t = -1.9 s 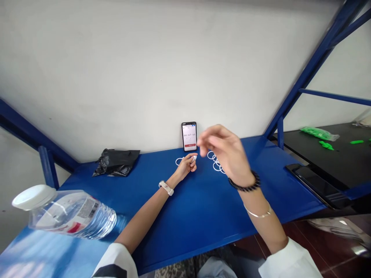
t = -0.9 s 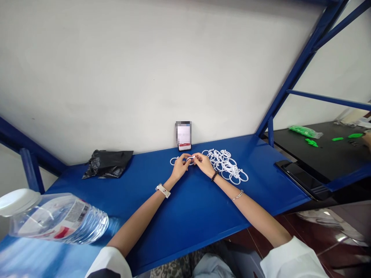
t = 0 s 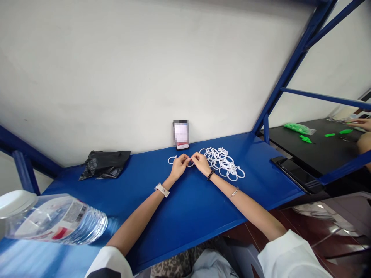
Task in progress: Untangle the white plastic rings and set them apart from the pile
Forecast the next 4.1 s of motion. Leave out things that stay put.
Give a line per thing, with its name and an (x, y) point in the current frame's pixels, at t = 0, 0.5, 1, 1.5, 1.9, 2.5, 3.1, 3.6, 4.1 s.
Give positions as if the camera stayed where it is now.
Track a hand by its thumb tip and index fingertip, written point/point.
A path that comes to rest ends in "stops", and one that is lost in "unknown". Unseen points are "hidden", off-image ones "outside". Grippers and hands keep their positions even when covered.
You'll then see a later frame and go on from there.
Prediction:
white plastic ring: (190, 162) (188, 158) (188, 157) (189, 158) (186, 156) (176, 158) hidden hidden hidden
white plastic ring: hidden hidden hidden hidden hidden (202, 153) (188, 151) stops
left hand: (192, 158)/(190, 161) (188, 155)/(187, 157) (193, 159)/(190, 153) (194, 160)/(192, 156) (190, 157)/(187, 153) (178, 159)/(176, 154) (183, 155)/(185, 153) (184, 154)/(184, 154) (186, 155)/(187, 156)
right hand: (192, 158)/(192, 160) (191, 155)/(188, 152) (192, 153)/(192, 153) (192, 154)/(191, 154) (191, 154)/(189, 152) (202, 155)/(201, 156) (191, 156)/(188, 157) (189, 159)/(186, 159) (194, 154)/(192, 152)

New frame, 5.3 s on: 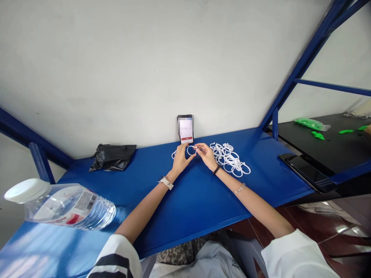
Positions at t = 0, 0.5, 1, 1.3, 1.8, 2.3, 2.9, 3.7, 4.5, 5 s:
left hand: (195, 154)/(191, 143) (193, 154)/(192, 145) (193, 154)/(192, 144) (194, 154)/(192, 146) (195, 154)/(192, 148) (190, 149)/(193, 154) (193, 151)/(192, 158) (195, 156)/(193, 163) (195, 153)/(193, 149) (194, 152)/(194, 152)
right hand: (196, 149)/(195, 146) (196, 149)/(196, 148) (196, 149)/(197, 148) (196, 149)/(197, 149) (195, 149)/(196, 149) (193, 152)/(193, 150) (197, 148)/(198, 156) (196, 155)/(198, 161) (192, 154)/(196, 155) (194, 153)/(195, 149)

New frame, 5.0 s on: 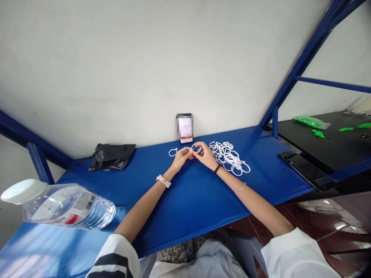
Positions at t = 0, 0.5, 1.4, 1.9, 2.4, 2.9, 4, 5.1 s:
white plastic ring: (196, 149) (195, 150) (196, 149) (195, 150) (189, 152) (193, 150) (193, 150) (190, 152)
left hand: (194, 151)/(193, 151) (192, 150)/(193, 154) (194, 151)/(194, 156) (194, 151)/(193, 155) (191, 148)/(191, 152) (193, 149)/(193, 149) (194, 149)/(192, 151) (187, 145)/(191, 156)

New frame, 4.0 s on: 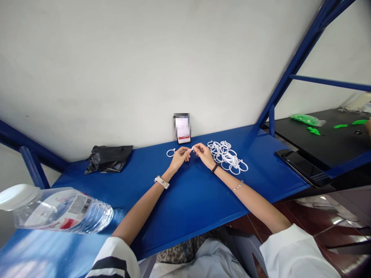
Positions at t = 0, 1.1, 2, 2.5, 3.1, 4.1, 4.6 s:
left hand: (192, 149)/(190, 151) (185, 145)/(189, 156) (195, 154)/(193, 151) (192, 150)/(192, 158) (186, 147)/(189, 162) (196, 154)/(192, 157) (194, 152)/(193, 156)

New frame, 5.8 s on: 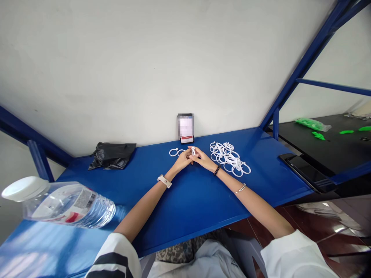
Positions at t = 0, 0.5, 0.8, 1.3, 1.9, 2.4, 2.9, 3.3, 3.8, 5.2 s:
left hand: (200, 156)/(199, 153) (198, 155)/(198, 153) (197, 154)/(198, 154) (194, 151)/(197, 155) (193, 149)/(196, 157) (192, 148)/(196, 152) (195, 150)/(195, 151) (195, 150)/(194, 154) (192, 146)/(192, 152) (197, 153)/(195, 157)
right hand: (190, 156)/(187, 147) (189, 157)/(187, 148) (190, 157)/(187, 148) (189, 156)/(188, 147) (190, 157)/(187, 147) (189, 156)/(188, 147) (193, 152)/(192, 142) (194, 150)/(193, 143) stops

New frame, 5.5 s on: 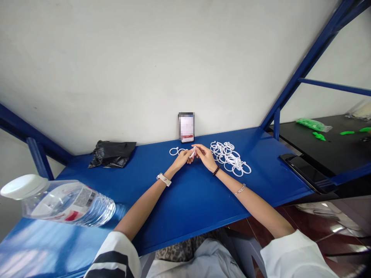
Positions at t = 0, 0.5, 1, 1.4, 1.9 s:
left hand: (194, 149)/(193, 159) (188, 144)/(190, 160) (197, 152)/(197, 151) (196, 151)/(195, 159) (197, 151)/(196, 156)
right hand: (196, 148)/(192, 147) (193, 151)/(192, 152) (197, 147)/(197, 151) (197, 147)/(199, 154) (197, 147)/(199, 154)

